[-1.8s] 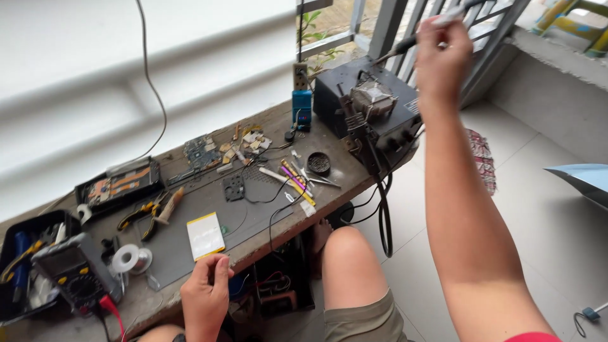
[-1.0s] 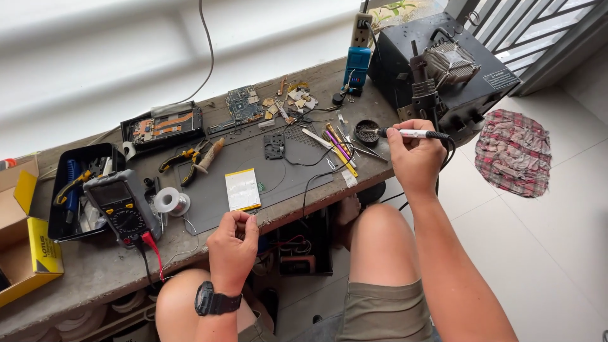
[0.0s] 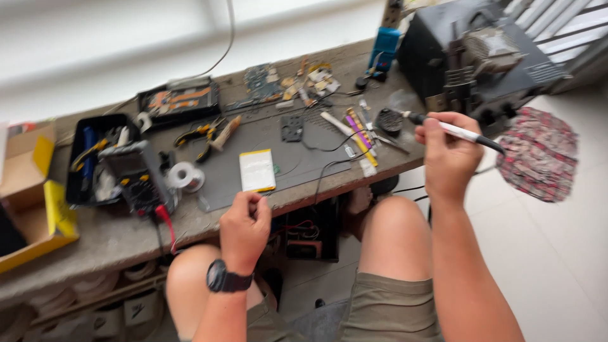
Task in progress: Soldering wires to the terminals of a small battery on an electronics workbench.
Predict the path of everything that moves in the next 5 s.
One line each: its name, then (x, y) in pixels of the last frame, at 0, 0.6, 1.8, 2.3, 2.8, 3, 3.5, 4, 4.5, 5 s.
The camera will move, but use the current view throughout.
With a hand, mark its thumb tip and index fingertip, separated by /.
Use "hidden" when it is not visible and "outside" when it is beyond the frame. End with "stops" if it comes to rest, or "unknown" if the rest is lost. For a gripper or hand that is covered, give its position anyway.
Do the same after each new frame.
soldering iron with white and black handle: (443, 126) (341, 177) (328, 190) stops
right hand: (427, 121)/(436, 120) (323, 177)/(331, 168) (312, 183)/(320, 186) stops

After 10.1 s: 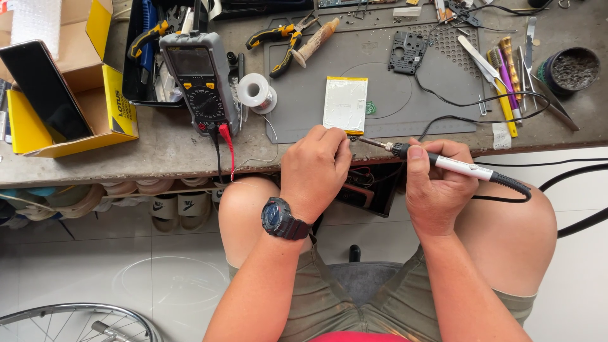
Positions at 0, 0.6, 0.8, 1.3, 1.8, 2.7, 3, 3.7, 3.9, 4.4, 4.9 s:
soldering iron with white and black handle: (436, 161) (435, 160) (435, 161) (436, 161) (436, 161) (435, 162) (433, 161) (435, 161) (435, 161) (434, 161) (458, 151)
right hand: (418, 144)/(427, 151) (416, 144)/(426, 151) (416, 144)/(425, 151) (417, 144)/(426, 152) (415, 145)/(426, 151) (417, 144)/(426, 152) (416, 144)/(426, 152) (417, 145)/(426, 152) (416, 144)/(426, 152) (416, 144)/(426, 151) (454, 148)/(461, 143)

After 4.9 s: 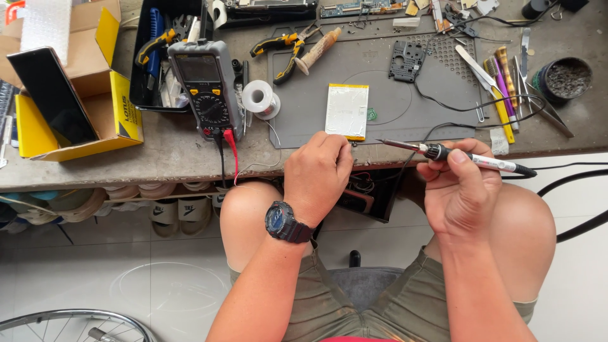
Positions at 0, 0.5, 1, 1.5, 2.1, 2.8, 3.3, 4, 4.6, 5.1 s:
soldering iron with white and black handle: (458, 157) (451, 161) (451, 173) (434, 178) stops
right hand: (454, 154)/(461, 149) (441, 157)/(447, 152) (429, 163)/(442, 159) (410, 166)/(424, 164) stops

